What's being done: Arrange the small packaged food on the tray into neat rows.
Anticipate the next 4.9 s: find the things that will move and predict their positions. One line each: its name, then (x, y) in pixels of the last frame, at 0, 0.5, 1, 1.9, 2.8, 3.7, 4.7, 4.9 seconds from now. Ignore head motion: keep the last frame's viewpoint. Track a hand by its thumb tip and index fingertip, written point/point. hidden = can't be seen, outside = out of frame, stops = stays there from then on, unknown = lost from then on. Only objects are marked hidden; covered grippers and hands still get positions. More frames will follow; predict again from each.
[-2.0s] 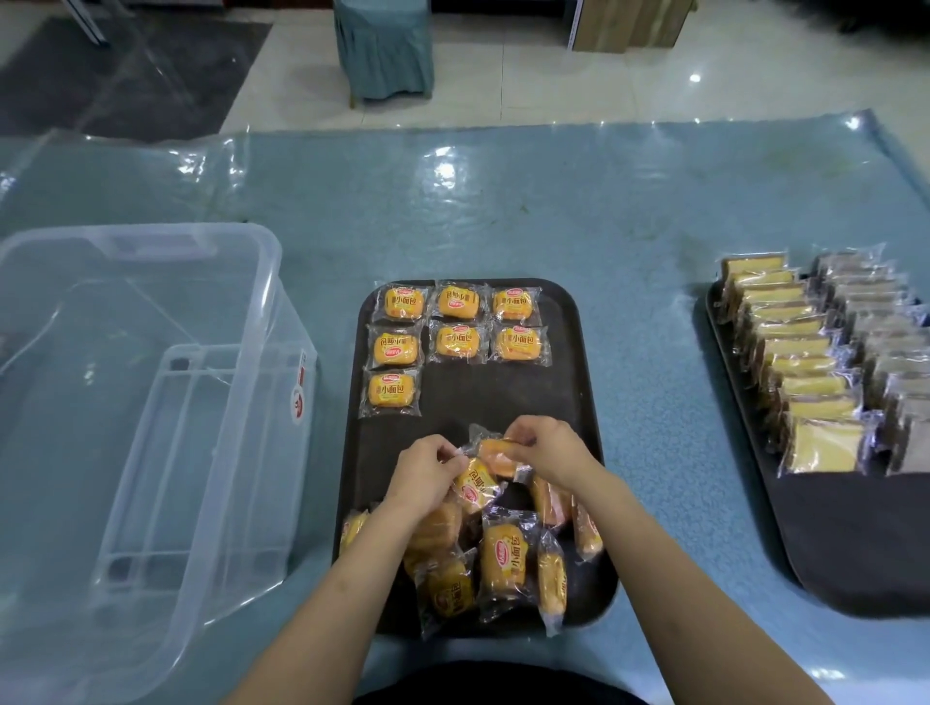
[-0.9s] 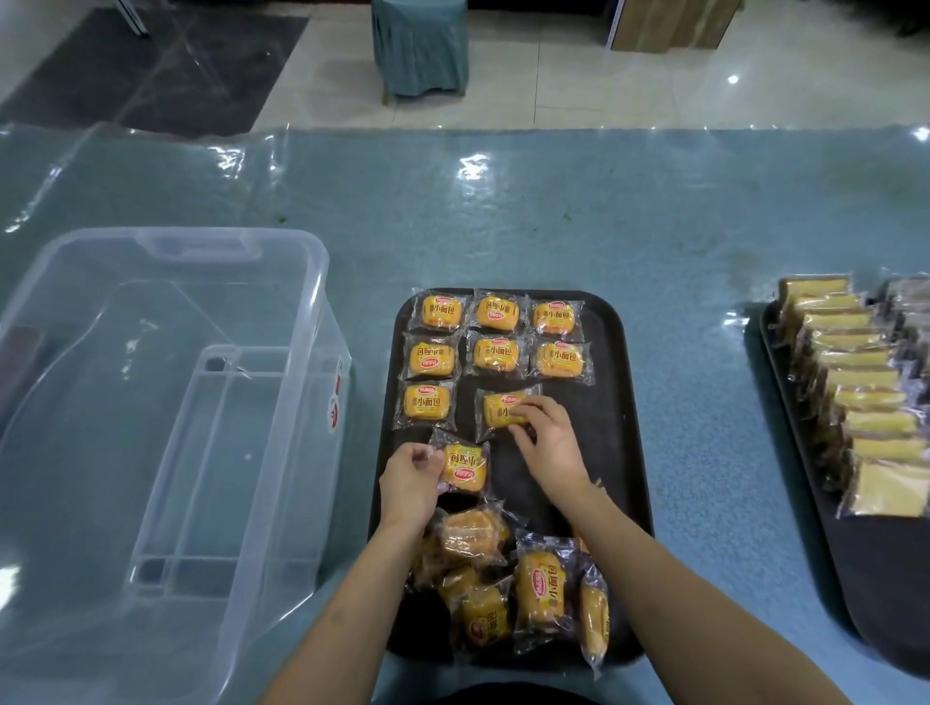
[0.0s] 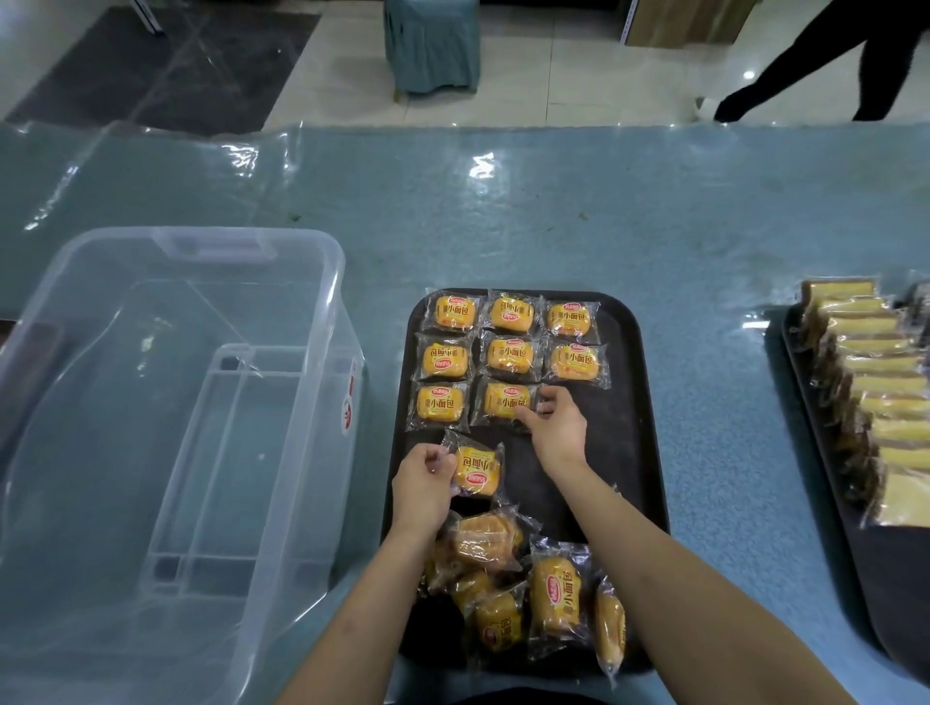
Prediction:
wrapped yellow bun: (475, 470) (520, 441) (570, 426) (578, 411) stops
left hand: (445, 454)/(445, 451) (489, 424)/(490, 422) (534, 417)/(538, 419) (519, 414)/(511, 394) (466, 315)/(461, 305) (458, 316)/(452, 295) (450, 309)/(449, 295) (451, 312)/(450, 295)
right hand: (520, 407)/(542, 391) (553, 421)/(555, 415) (587, 426)/(586, 422) (591, 406)/(619, 404) (530, 315)/(537, 306) (507, 315)/(504, 296) (502, 311)/(497, 297) (502, 318)/(497, 303)

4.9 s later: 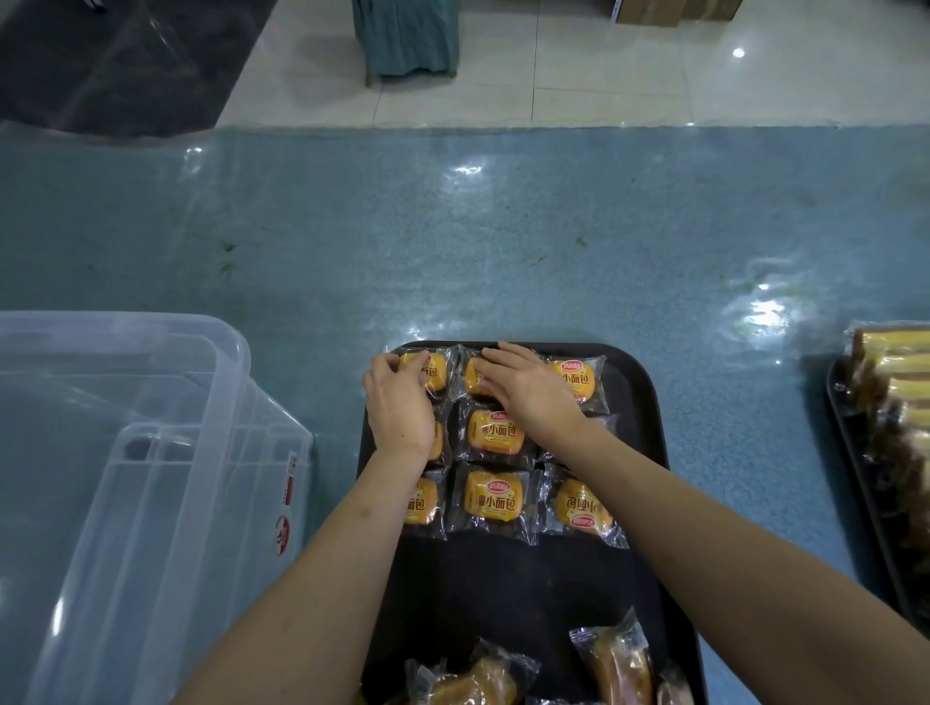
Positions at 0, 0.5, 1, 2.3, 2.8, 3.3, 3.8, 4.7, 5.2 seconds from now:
left hand: (420, 376)/(418, 351) (466, 379)/(470, 373) (445, 383)/(454, 365) (465, 375)/(465, 356) (492, 383)/(489, 354) (496, 380)/(490, 352) (434, 397)/(426, 374) (419, 455)/(410, 418) (414, 442)/(406, 408)
right hand: (485, 382)/(478, 361) (500, 372)/(501, 349) (487, 389)/(483, 352) (554, 373)/(558, 341) (556, 385)/(560, 345) (557, 385)/(559, 345) (519, 391)/(525, 363) (488, 446)/(489, 406) (486, 437)/(487, 399)

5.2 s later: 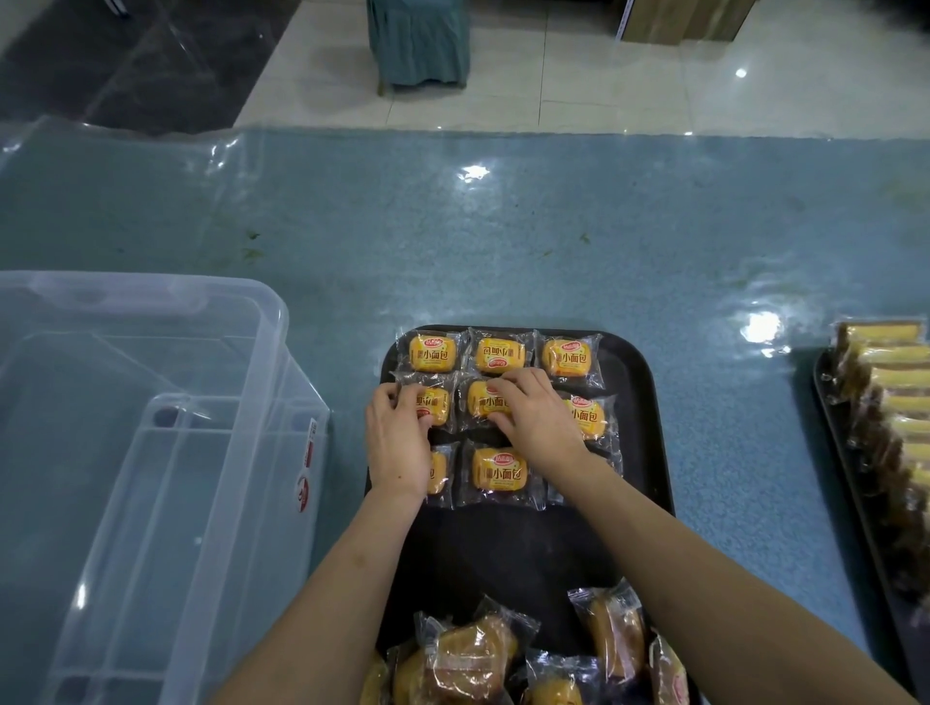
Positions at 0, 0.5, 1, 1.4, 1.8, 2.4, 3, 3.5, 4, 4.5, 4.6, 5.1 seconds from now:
wrapped yellow bun: (581, 419) (581, 419) (581, 419) (581, 419) (581, 419) (576, 418) (568, 412) (566, 400) stops
left hand: (425, 416)/(417, 385) (434, 434)/(431, 393) (455, 438)/(441, 391) (453, 436)/(438, 384) (453, 426)/(440, 382) (510, 434)/(514, 389) (515, 441)/(514, 396) (515, 441)/(515, 394) (520, 448)/(517, 399) (494, 452)/(511, 394) (484, 452)/(497, 398) (417, 477)/(420, 430)
right hand: (492, 413)/(494, 379) (498, 415)/(497, 386) (480, 434)/(483, 393) (477, 431)/(486, 385) (489, 420)/(491, 381) (573, 427)/(580, 389) (570, 426)/(575, 397) (570, 416)/(571, 385) (545, 431)/(558, 385) (545, 432)/(557, 385) (545, 434)/(558, 385) (491, 470)/(494, 431)

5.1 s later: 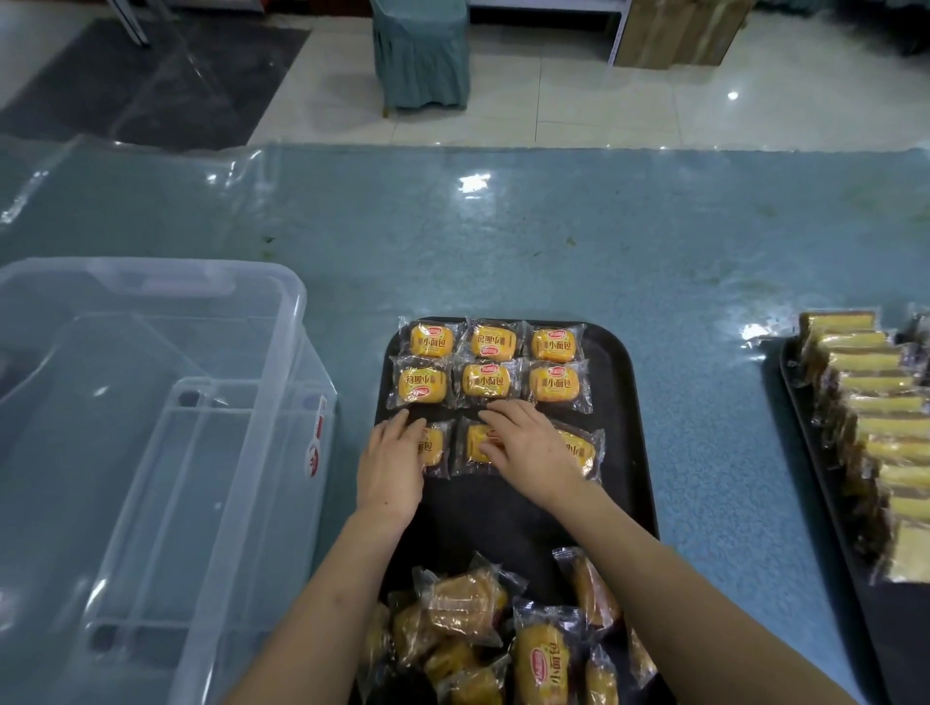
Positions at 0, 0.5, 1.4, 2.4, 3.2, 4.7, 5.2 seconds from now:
wrapped yellow bun: (418, 446) (418, 445) (418, 423) stops
wrapped yellow bun: (491, 445) (487, 438) (484, 422) stops
wrapped yellow bun: (573, 454) (573, 454) (573, 454) (573, 454) (568, 447) (554, 427) (554, 426)
left hand: (415, 450)/(418, 409) (414, 459)/(416, 421) (418, 444)/(411, 411) (444, 458)/(423, 411) (458, 455)/(456, 419) (520, 463)/(533, 423) (540, 469)/(549, 414)
right hand: (483, 443)/(485, 410) (488, 453)/(483, 420) (487, 438)/(483, 404) (466, 460)/(469, 410) (525, 452)/(525, 415) (563, 452)/(557, 414) (563, 470)/(576, 418)

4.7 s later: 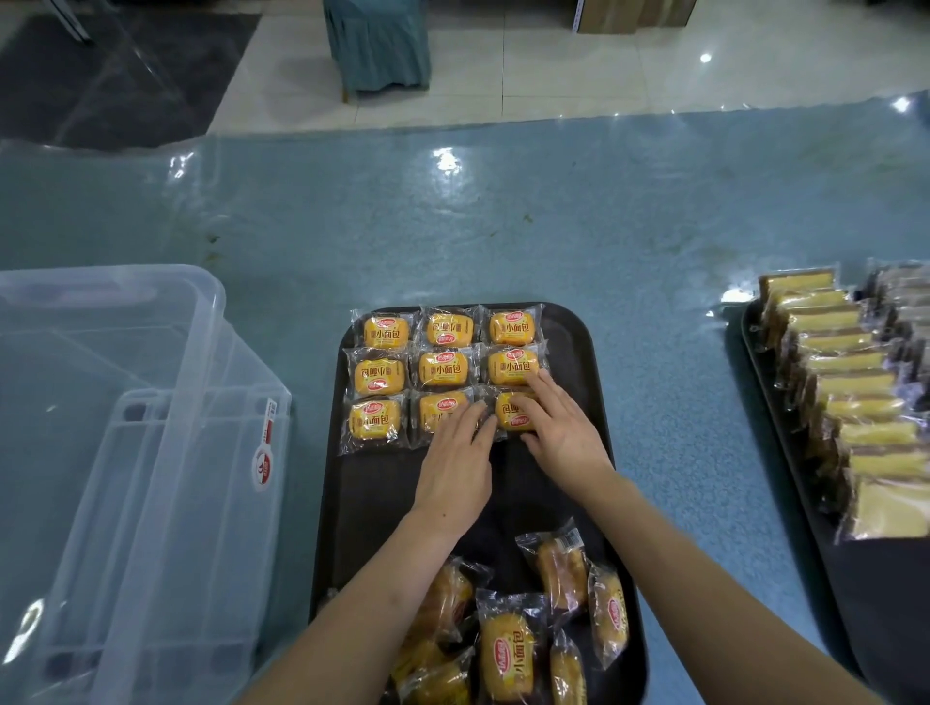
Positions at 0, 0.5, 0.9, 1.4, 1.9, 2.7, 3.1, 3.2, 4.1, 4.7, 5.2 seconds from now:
wrapped yellow bun: hidden hidden hidden hidden hidden hidden (345, 606) (340, 607) (324, 596) (322, 538) (357, 484)
wrapped yellow bun: (439, 602) (439, 602) (439, 602) (439, 602) (439, 602) (424, 582) (422, 581) (419, 581) (415, 555) (437, 499) (455, 487)
left hand: (481, 451)/(492, 409) (503, 455)/(508, 399) (503, 453)/(510, 399) (503, 449)/(512, 396) (446, 459)/(451, 430) (362, 601)/(372, 576) (360, 612)/(346, 576) (354, 615)/(339, 589) (335, 599)/(329, 580) (315, 539)/(309, 521) (348, 508)/(343, 481)
right hand: (527, 436)/(518, 398) (527, 454)/(537, 400) (524, 450)/(537, 399) (527, 450)/(538, 400) (521, 474)/(513, 443) (453, 619)/(425, 578) (428, 619)/(421, 572) (424, 621)/(421, 574) (418, 591)/(424, 555) (442, 504)/(447, 514) (469, 484)/(475, 484)

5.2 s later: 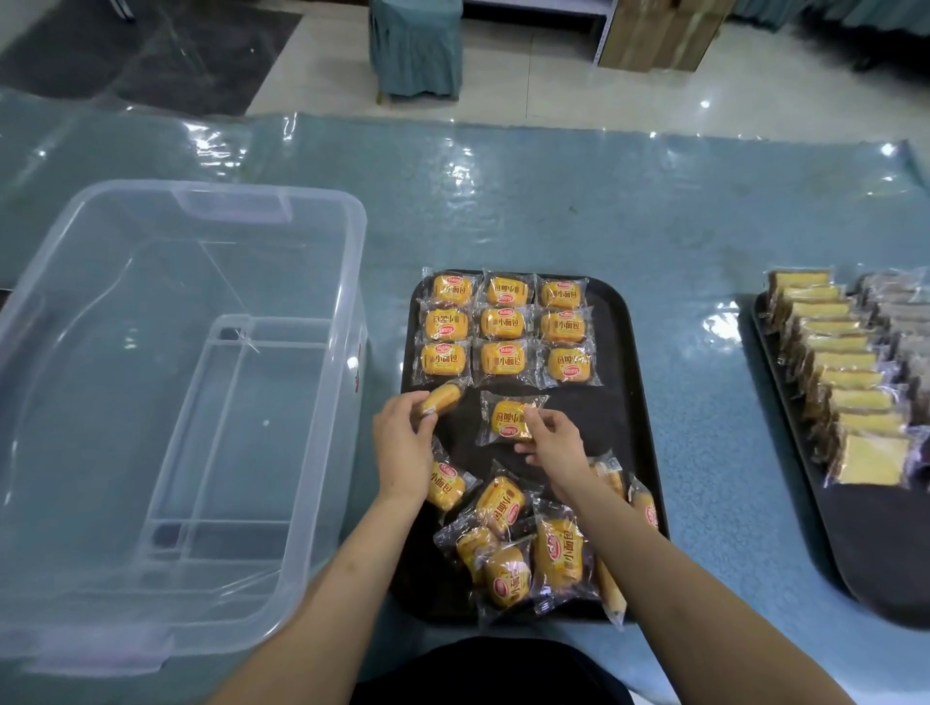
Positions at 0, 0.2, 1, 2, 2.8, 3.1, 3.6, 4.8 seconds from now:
wrapped yellow bun: (511, 419) (513, 408) (514, 408) (517, 408) (517, 408) (517, 408) (519, 410) (507, 398)
left hand: (434, 415)/(431, 393) (432, 418)/(436, 400) (431, 421)/(428, 398) (420, 409)/(424, 399) (436, 419)/(429, 377) (437, 420)/(430, 375) (439, 423)/(432, 377) (477, 429)/(486, 391)
right hand: (530, 409)/(531, 415) (530, 399)/(534, 402) (533, 395)/(543, 391) (451, 418)/(460, 386) (467, 426)/(458, 398) (465, 424)/(456, 390) (481, 414)/(476, 382) (509, 425)/(507, 383)

